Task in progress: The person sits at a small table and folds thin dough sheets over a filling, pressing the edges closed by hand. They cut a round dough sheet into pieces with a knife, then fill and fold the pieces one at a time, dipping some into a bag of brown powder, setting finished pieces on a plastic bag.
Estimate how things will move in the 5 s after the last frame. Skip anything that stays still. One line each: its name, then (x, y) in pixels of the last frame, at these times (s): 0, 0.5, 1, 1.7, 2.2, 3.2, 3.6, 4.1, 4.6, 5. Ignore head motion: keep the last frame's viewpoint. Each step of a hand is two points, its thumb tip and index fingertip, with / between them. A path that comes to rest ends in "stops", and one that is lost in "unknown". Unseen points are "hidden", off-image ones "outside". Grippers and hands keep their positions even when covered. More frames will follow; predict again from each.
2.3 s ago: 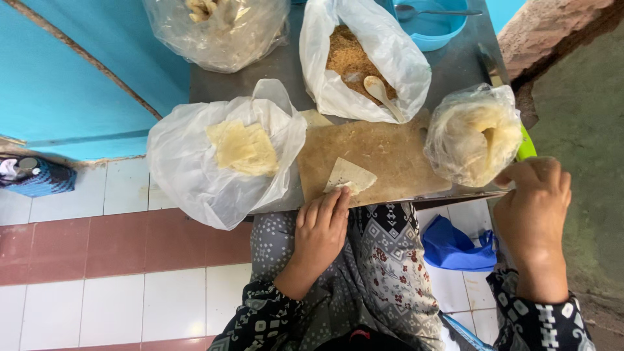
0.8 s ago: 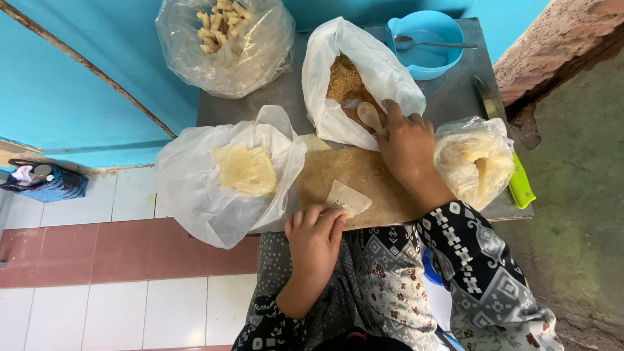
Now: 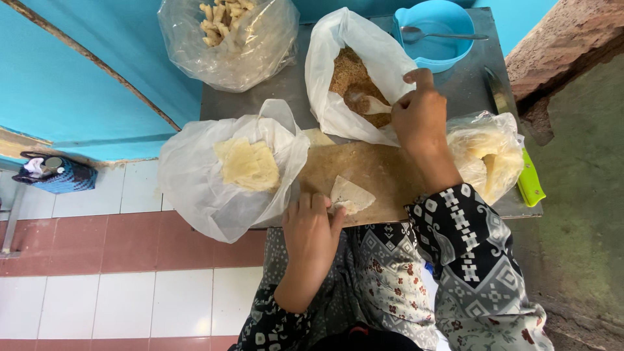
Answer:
white plastic spoon: (378, 106) (394, 109) (412, 117) (401, 140) (370, 193) (394, 118) (390, 110) stops
left hand: (342, 210)/(326, 206) (341, 205)/(331, 196) (332, 204)/(325, 192) (329, 202)/(321, 206) (333, 201)/(327, 202) (337, 199)/(335, 191) (343, 206)/(331, 198) (347, 209)/(339, 202) (343, 207)/(338, 197) (342, 213)/(345, 204)
right hand: (405, 104)/(409, 78) (423, 105)/(428, 82) (438, 108)/(443, 86) (433, 143)/(450, 119) (400, 192)/(411, 171) (421, 127)/(428, 119) (383, 187)/(396, 141) (367, 195)/(376, 150) (353, 199)/(355, 152) (364, 213)/(349, 178)

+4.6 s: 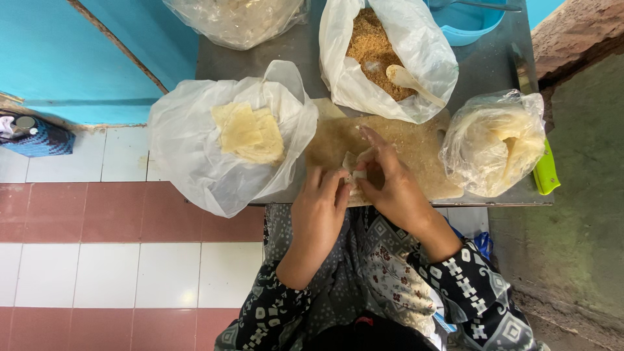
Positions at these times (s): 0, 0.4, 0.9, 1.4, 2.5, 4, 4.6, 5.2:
triangular dough piece: (353, 172) (354, 171) (354, 169) (354, 168) (348, 171) (351, 174) (349, 168) (347, 160)
left hand: (348, 186)/(344, 175) (347, 192)/(350, 183) (352, 194)/(350, 182) (354, 178)/(344, 177) (348, 181)/(344, 177) (349, 185)/(346, 173) (342, 185)/(335, 154) (273, 172)/(262, 145)
right hand: (359, 179)/(365, 128) (370, 194)/(360, 155) (364, 182)/(384, 137) (363, 177)/(372, 138) (355, 172)/(360, 146) (355, 185)/(356, 157) (351, 182)/(350, 143) (355, 172)/(351, 134)

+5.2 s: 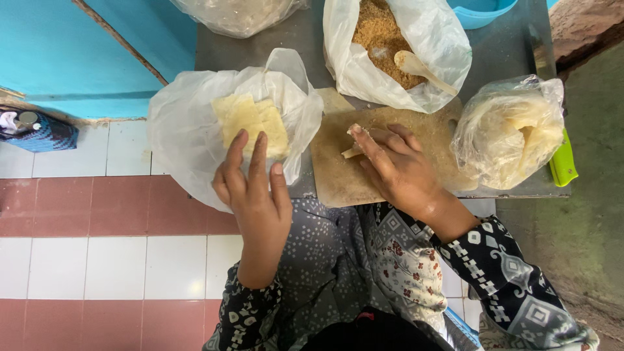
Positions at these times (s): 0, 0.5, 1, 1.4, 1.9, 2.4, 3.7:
triangular dough piece: (353, 151) (325, 125) hidden hidden hidden hidden hidden
thin pale dough piece: hidden hidden hidden (248, 111) (277, 142) (330, 116) (321, 111)
thin pale dough piece: hidden hidden hidden hidden hidden (247, 128) (240, 151)
left hand: (277, 165)/(264, 137) (246, 177)/(234, 156) (240, 120)/(231, 107) (234, 137)/(247, 136) (272, 154)/(286, 153) (274, 131)/(260, 154) (238, 145)/(237, 139)
right hand: (362, 164)/(357, 124) (331, 122)/(336, 55) (271, 12)/outside (261, 115)/(251, 51) (289, 159)/(283, 102) (343, 117)/(363, 70) (322, 104)/(332, 70)

